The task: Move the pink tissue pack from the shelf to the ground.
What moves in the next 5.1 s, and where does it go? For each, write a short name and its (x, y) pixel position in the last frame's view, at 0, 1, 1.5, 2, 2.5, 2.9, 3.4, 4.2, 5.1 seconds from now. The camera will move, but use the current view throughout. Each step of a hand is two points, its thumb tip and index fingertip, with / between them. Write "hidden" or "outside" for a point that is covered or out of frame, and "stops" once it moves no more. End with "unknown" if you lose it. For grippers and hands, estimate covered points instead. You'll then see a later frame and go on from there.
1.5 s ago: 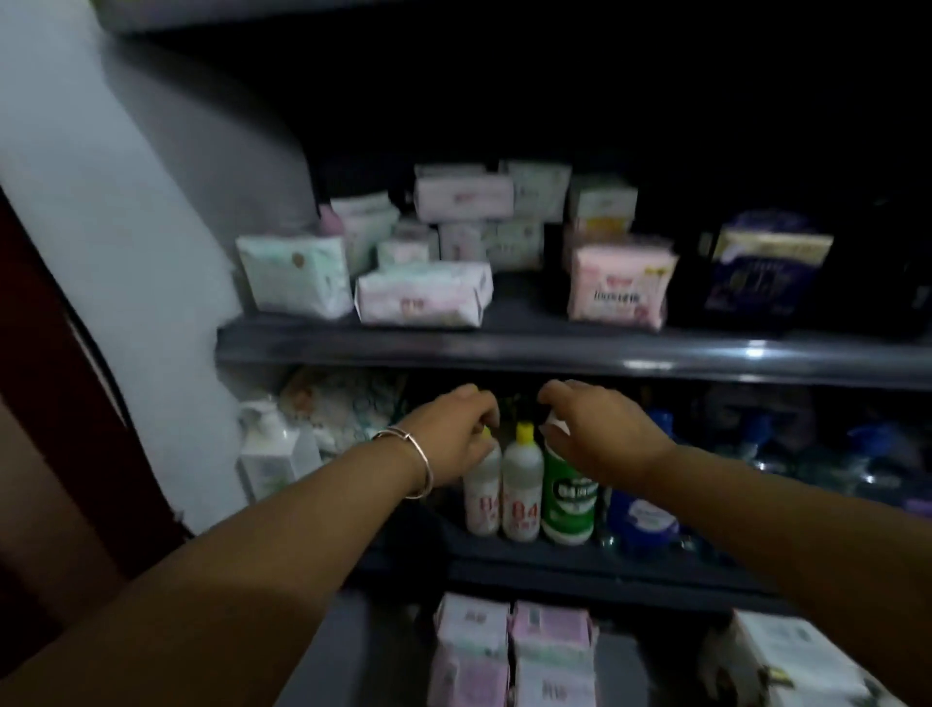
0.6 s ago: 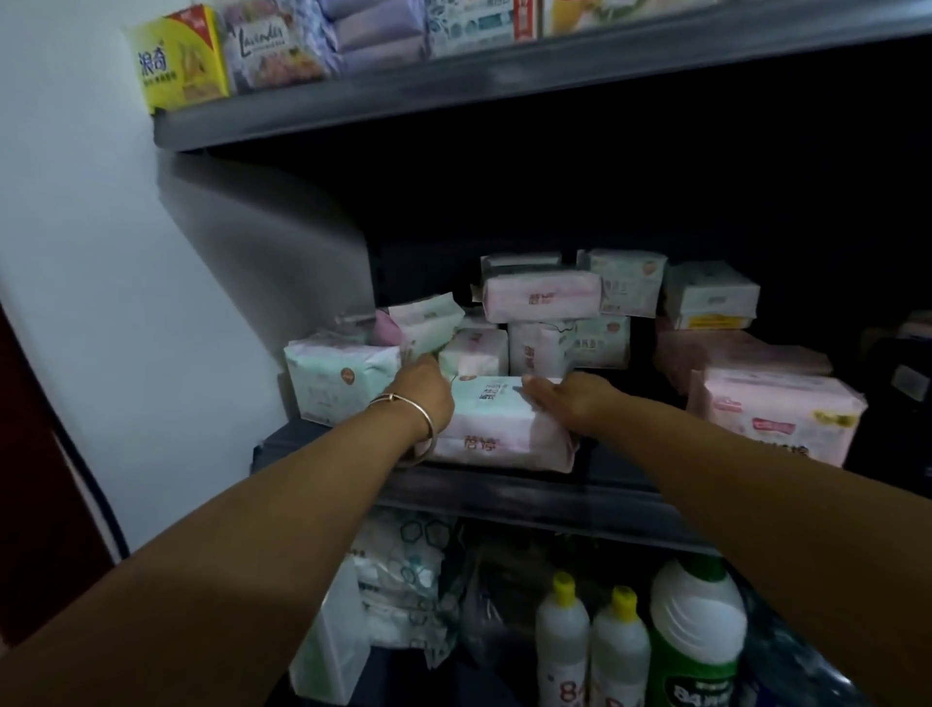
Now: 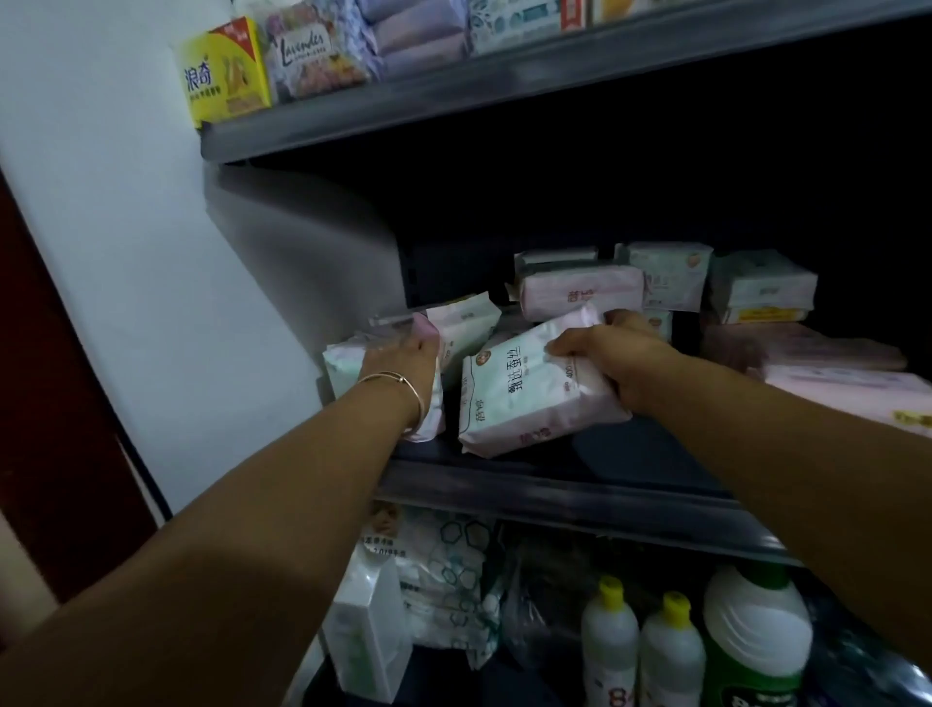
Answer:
pink and mint tissue pack: (539, 385) (490, 659) outside outside outside stops
mint and white tissue pack: (361, 376) outside outside outside outside outside stops
mint and pink tissue pack: (459, 327) (459, 327) (459, 327) (459, 327) (459, 327) (459, 327) (459, 327) (471, 331) (316, 678)
pale pink tissue pack: (581, 290) (581, 290) (581, 290) (581, 290) (581, 290) (581, 290) (581, 290) (582, 292) (477, 561)
left hand: (414, 402)/(426, 323) outside/(361, 566) outside outside outside (413, 647)/(447, 591) (446, 396)/(430, 332) (460, 352)/(441, 301) (297, 667)/(300, 519)
right hand: (540, 351)/(568, 334) (467, 604)/(502, 518) outside outside outside (511, 607)/(491, 580) (517, 369)/(521, 332) (558, 297)/(556, 278) (446, 567)/(472, 483)

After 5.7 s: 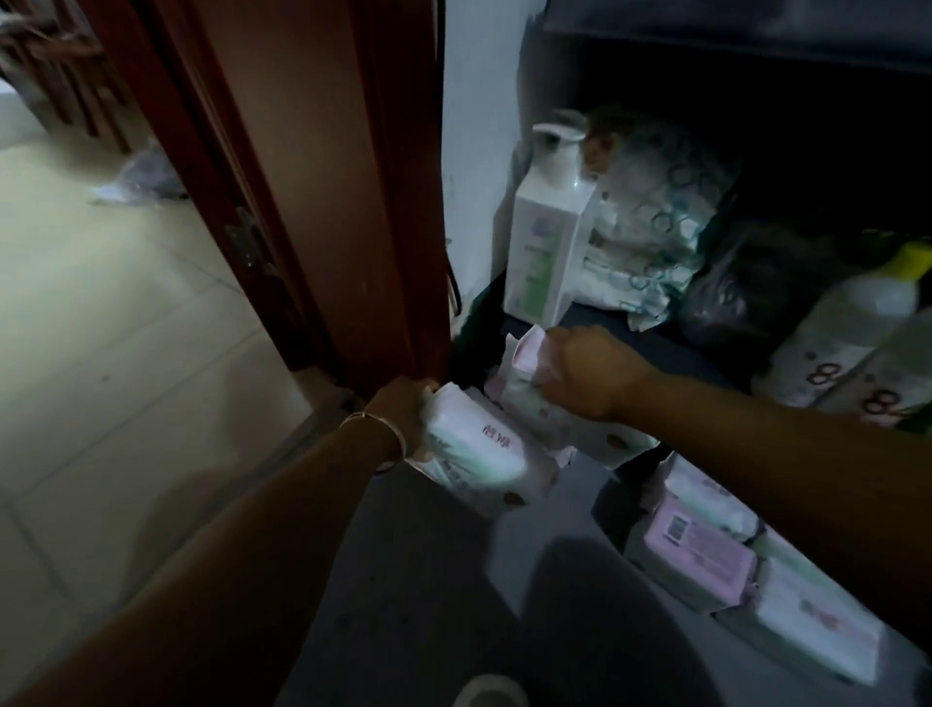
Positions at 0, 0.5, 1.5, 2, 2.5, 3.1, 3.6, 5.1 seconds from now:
mint and pink tissue pack: (485, 450) (476, 468) (486, 486) stops
pale pink tissue pack: (565, 401) (534, 389) (551, 365) stops
left hand: (437, 437)/(440, 400) (440, 436)/(435, 418) (684, 157)/(671, 130) outside outside outside outside outside
right hand: (535, 377)/(553, 355) (509, 371)/(523, 337) (792, 176)/(806, 129) outside outside outside outside outside

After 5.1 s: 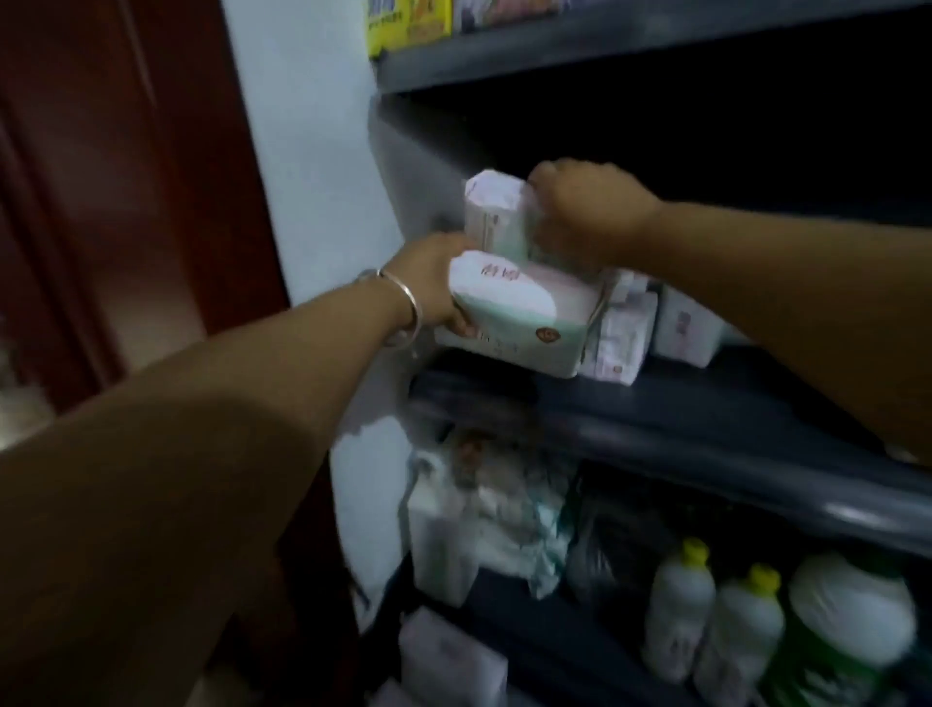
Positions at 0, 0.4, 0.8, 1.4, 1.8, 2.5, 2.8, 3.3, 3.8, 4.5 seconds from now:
mint and white tissue pack: (521, 312) (415, 676) outside outside outside stops
pale tissue pack with yellow label: (517, 222) (459, 564) outside (411, 699) outside stops
small pink and mint tissue pack: (619, 335) (619, 335) (619, 335) (619, 335) (619, 335) (619, 335) (628, 334) (610, 340) (655, 325) outside
small pink tissue pack: (689, 328) (689, 328) (689, 328) (689, 328) (689, 328) (689, 328) (697, 307) (680, 316) (748, 297) outside
left hand: (467, 332)/(482, 263) (347, 688)/(381, 575) outside outside/(383, 650) (532, 645)/(535, 587) (721, 340)/(672, 278) (686, 322)/(632, 261) (646, 320)/(611, 285) (668, 324)/(657, 297) outside/(749, 695)
right hand: (534, 211)/(537, 186) (433, 534)/(444, 487) (386, 680)/(399, 651) (433, 680)/(436, 643) (618, 647)/(604, 623) (758, 360)/(774, 301) (685, 336)/(746, 274) (663, 325)/(709, 289) (716, 285)/(759, 256) outside

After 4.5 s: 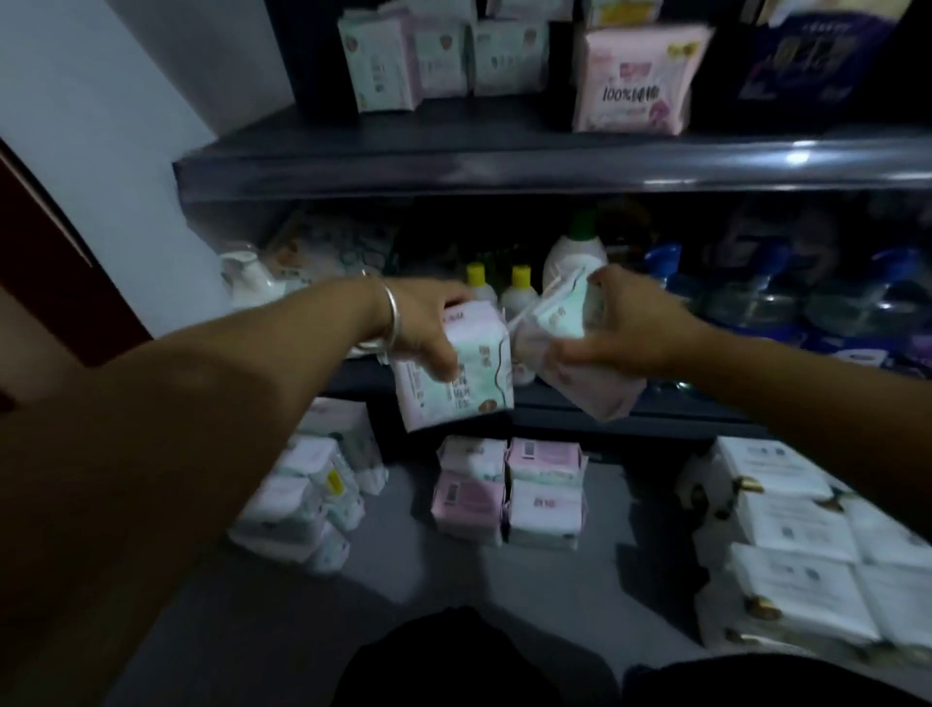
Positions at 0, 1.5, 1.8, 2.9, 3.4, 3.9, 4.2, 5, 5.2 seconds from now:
small pink and mint tissue pack: (454, 364) (470, 445) stops
small pink tissue pack: (577, 347) (555, 460) stops
mint tissue pack with pink barcode side: (380, 61) (380, 61) (380, 61) (390, 91) (400, 80) (425, 58) (407, 70) (461, 335) (454, 441)
small mint and white tissue pack: outside outside outside outside outside outside outside (600, 297) (576, 419)
left hand: (454, 378)/(476, 320) (497, 363)/(505, 330) (505, 174)/(508, 175) (395, 72)/(403, 12) (408, 77)/(413, 4) (435, 49)/outside (413, 64)/outside (464, 335)/(466, 270) (443, 447)/(463, 393)
right hand: (530, 346)/(582, 295) (504, 342)/(512, 341) (525, 105)/(514, 87) outside outside outside (491, 0)/outside (589, 309)/(611, 250) (559, 435)/(576, 376)

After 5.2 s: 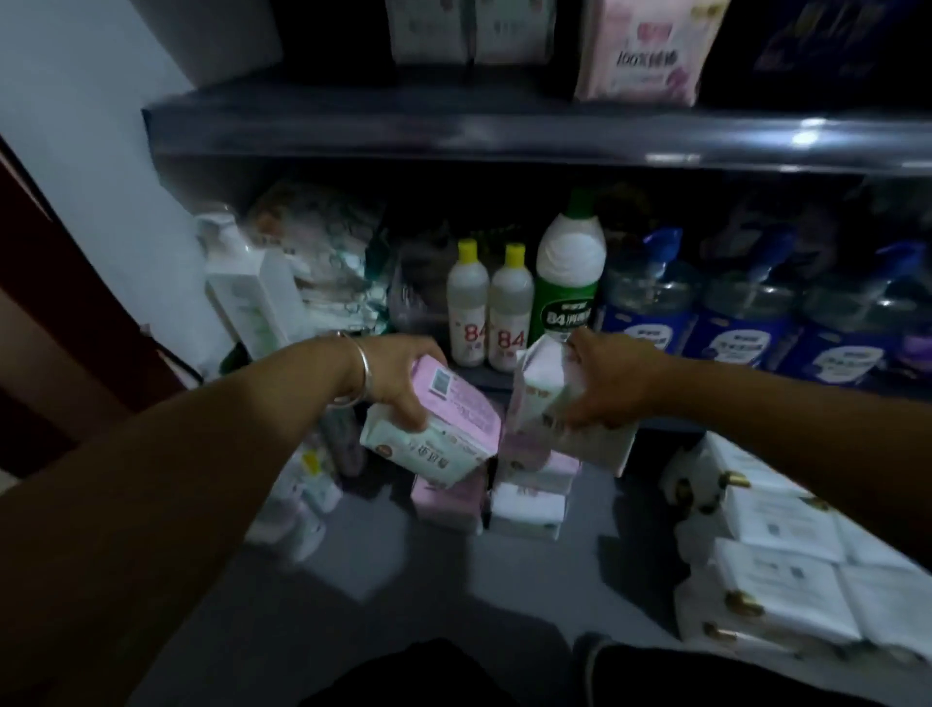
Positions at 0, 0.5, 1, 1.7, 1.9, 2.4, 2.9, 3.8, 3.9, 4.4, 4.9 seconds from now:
mint tissue pack with pink barcode side: (435, 423) (433, 538) (441, 542) hidden hidden hidden hidden hidden hidden hidden (435, 546)
small mint and white tissue pack: (565, 404) (511, 536) (512, 545) hidden hidden hidden hidden hidden hidden hidden (532, 563)
small mint and white tissue pack: outside outside outside outside outside outside outside outside outside outside (327, 105)
small mint and white tissue pack: (514, 31) (514, 31) (514, 31) (514, 31) (514, 31) (514, 31) (510, 20) (517, 28) (525, 16) outside (488, 155)
left hand: (423, 427)/(447, 372) (412, 548)/(427, 505) (415, 559)/(427, 492) (599, 122)/(591, 108) (605, 14)/outside outside outside outside outside outside (305, 152)/(298, 11)
right hand: (546, 419)/(566, 359) (508, 573)/(507, 499) (526, 565)/(506, 511) (671, 142)/(665, 113) outside outside (509, 19)/outside (508, 29)/outside (507, 6)/outside outside (487, 151)/(525, 105)

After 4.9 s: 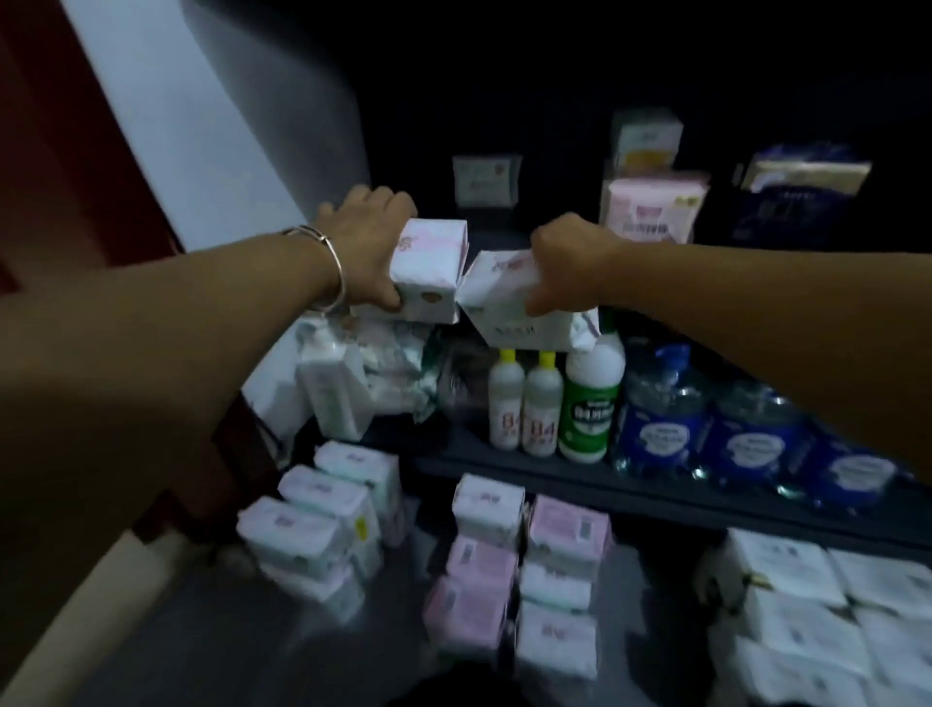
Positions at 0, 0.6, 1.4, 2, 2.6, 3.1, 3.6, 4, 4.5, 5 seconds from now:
small mint and white tissue pack: (415, 270) (463, 554) (474, 558) hidden hidden hidden hidden hidden (461, 551) (461, 551)
small mint and white tissue pack: (524, 300) (560, 579) (556, 582) hidden hidden hidden hidden hidden (558, 581) (558, 581)
small mint and white tissue pack: (486, 181) (486, 181) (486, 181) (486, 181) (486, 181) (487, 171) (482, 173) (497, 152) (483, 187) (483, 488)
mint and pink tissue pack with yellow label: (645, 141) (645, 141) (645, 141) (645, 141) (645, 141) (631, 129) (627, 132) (584, 112) (571, 176) (612, 506)
left hand: (400, 306)/(406, 223) (447, 577)/(467, 510) (481, 559)/(497, 495) (568, 261)/(571, 238) (529, 182)/(533, 139) (504, 181)/(511, 152) (508, 173)/(503, 154) (514, 170)/(524, 121) (492, 218)/(517, 153) (499, 503)/(527, 441)
right hand: (522, 309)/(549, 280) (564, 587)/(572, 550) (552, 573)/(554, 518) (612, 276)/(612, 257) (598, 154)/(619, 139) (592, 147)/(645, 96) (597, 143)/(630, 105) (570, 128)/(587, 76) (564, 166)/(594, 133) (605, 483)/(619, 481)

